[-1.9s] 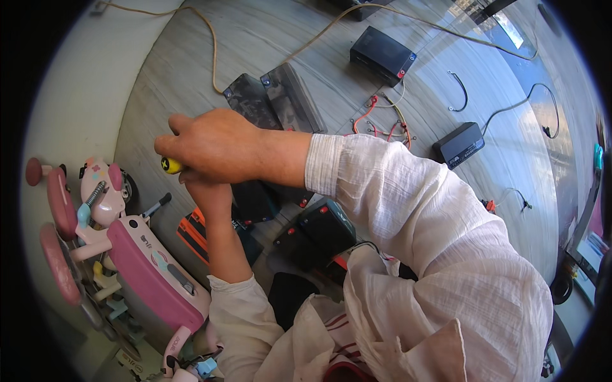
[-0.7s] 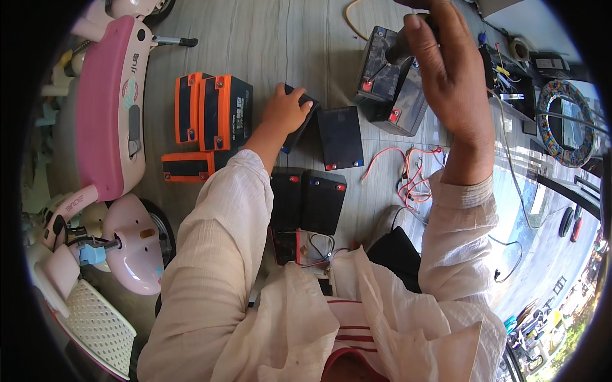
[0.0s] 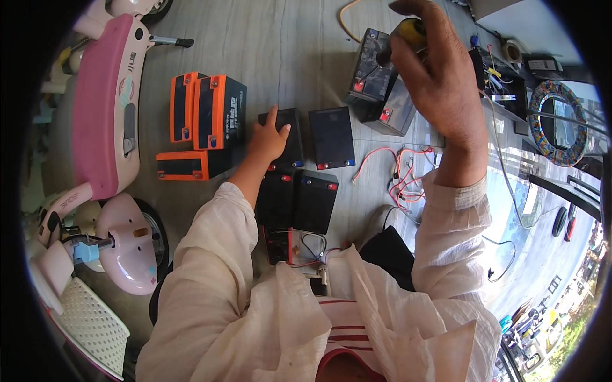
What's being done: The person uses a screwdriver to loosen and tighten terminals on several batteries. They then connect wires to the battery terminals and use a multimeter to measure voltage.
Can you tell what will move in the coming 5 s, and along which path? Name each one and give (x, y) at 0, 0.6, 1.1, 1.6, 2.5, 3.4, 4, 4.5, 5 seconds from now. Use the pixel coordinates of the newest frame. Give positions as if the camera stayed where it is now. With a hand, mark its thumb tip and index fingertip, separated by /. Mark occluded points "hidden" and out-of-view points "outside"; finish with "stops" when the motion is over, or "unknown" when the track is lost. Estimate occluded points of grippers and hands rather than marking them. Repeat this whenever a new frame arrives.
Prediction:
yellow and black screwdriver: (390, 53) (393, 54) (392, 56) (385, 54) (485, 79) (479, 104) outside (436, 336) outside
small terminal screw: hidden hidden hidden hidden hidden (328, 65) (136, 380) (107, 307) (119, 198)
right hand: (392, 52)/(407, 36) (398, 53)/(414, 36) (400, 54)/(414, 36) (380, 44)/(402, 20) (518, 103)/(508, 96) (521, 124)/(510, 117) unknown

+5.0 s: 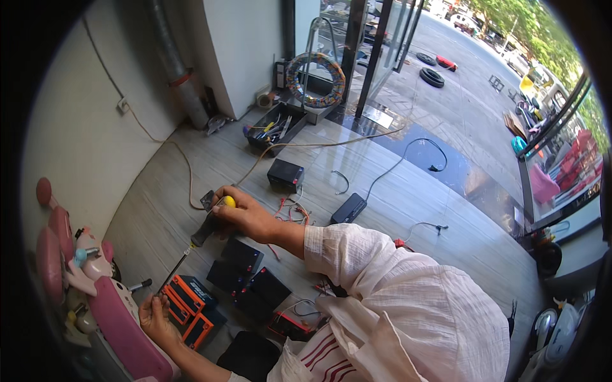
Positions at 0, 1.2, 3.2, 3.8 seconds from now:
yellow and black screwdriver: (195, 242) (210, 197) (202, 180) (186, 184)
small terminal screw: (156, 295) (149, 220) hidden hidden
left hand: (153, 299)/(151, 294) (159, 278)/(163, 267) (225, 278)/(235, 276) (223, 278)/(233, 276)
right hand: (215, 209)/(213, 205) (234, 177)/(231, 186) (198, 169)/(206, 161) (177, 179)/(179, 166)

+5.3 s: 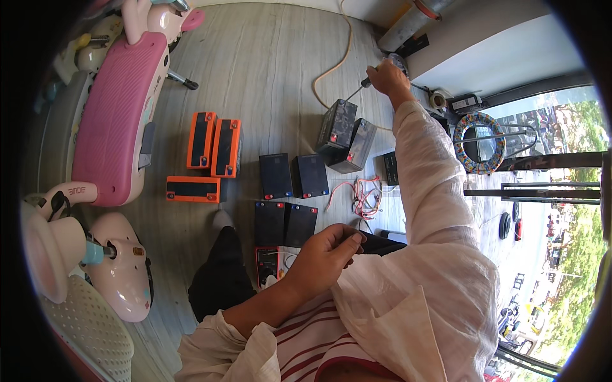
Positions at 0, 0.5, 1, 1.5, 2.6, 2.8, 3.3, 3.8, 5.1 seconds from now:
right hand: (367, 68)/(381, 68) (364, 69)/(378, 68) (367, 69)/(380, 71) (365, 74)/(380, 72) (370, 73)/(384, 71) (367, 73)/(381, 71) (367, 74)/(383, 71) (373, 83)/(381, 88) (386, 104)/(388, 115)

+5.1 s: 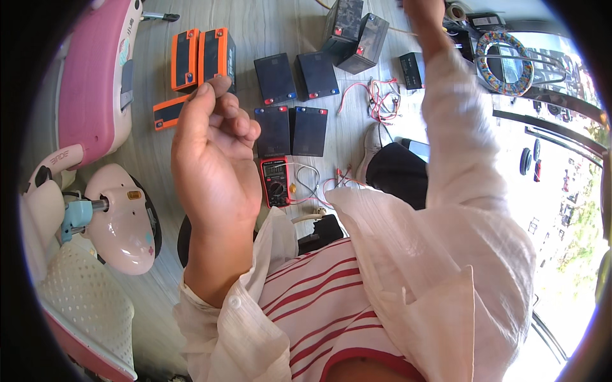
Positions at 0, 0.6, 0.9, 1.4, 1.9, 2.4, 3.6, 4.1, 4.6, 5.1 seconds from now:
red digital multimeter: (276, 182) (276, 182) (276, 182) (276, 182) (276, 182) (285, 187) (281, 181) (304, 241) (287, 196) (286, 188)
red and black test probes with leads: (311, 181) (311, 181) (311, 181) (309, 186) (309, 189) (322, 196) (346, 203) (364, 220) (442, 165) (461, 158)
left hand: (198, 89)/(224, 83) (210, 104)/(230, 94) (213, 110)/(235, 102) (200, 126)/(223, 110) (207, 135)/(233, 122) (293, 143)/(305, 142) (301, 200)/(298, 194) (357, 206)/(358, 184) (281, 204)/(275, 198) (295, 218)/(289, 208)
right hand: outside/(399, 3) (369, 162)/(363, 162) (311, 175)/(311, 170) (320, 169)/(326, 170) (299, 209)/(294, 193) (316, 206)/(315, 202) (354, 202)/(354, 196) (366, 209)/(365, 196) (440, 142)/(441, 134) (473, 122)/(452, 119)

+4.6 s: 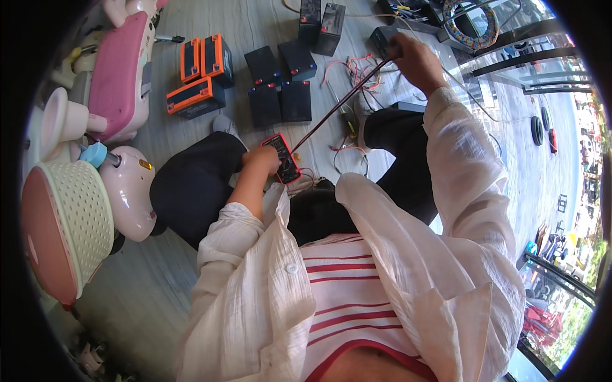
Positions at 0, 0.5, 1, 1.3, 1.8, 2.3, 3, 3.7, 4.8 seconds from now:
red and black test probes with leads: (390, 58) (412, 53) (339, 39) (310, 34) (286, 41) (290, 42) (286, 48) (282, 50) (282, 54)
left hand: (276, 165)/(271, 163) (290, 178)/(286, 172) (304, 43)/(304, 39) (375, 138)/(374, 133) (339, 126)/(343, 108) (342, 125)/(349, 108) (340, 131)/(344, 113) (341, 128)/(346, 110) (347, 131)/(345, 109)
right hand: (390, 53)/(390, 47) (411, 27)/(401, 40) (339, 43)/(339, 44) (332, 53)/(330, 47) (317, 60)/(314, 59) (317, 60)/(314, 59) (314, 63)/(312, 61) (313, 67)/(310, 66) (311, 64)/(309, 65)

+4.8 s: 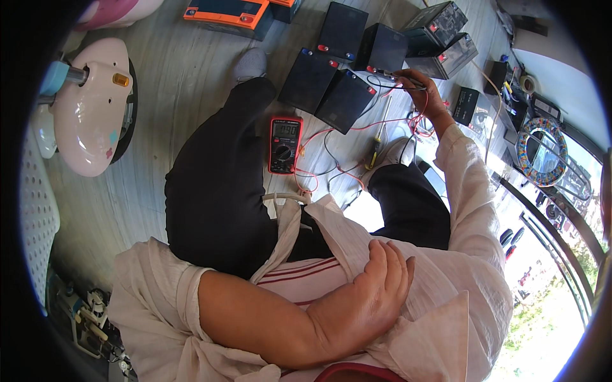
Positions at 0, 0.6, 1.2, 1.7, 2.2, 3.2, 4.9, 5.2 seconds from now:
red and black test probes with leads: (400, 80) (399, 79) (399, 80) (381, 55) (364, 51) (351, 54) stops
left hand: (387, 293)/(405, 258) (387, 294)/(407, 257) (386, 294)/(408, 256) (385, 292)/(402, 255) (377, 289)/(394, 251) unknown
right hand: (398, 80)/(395, 76) (399, 80)/(395, 75) (399, 79)/(395, 75) (381, 58)/(375, 52) (362, 55)/(358, 46) (353, 57)/(346, 51) (347, 58)/(341, 51) (342, 61)/(337, 55)

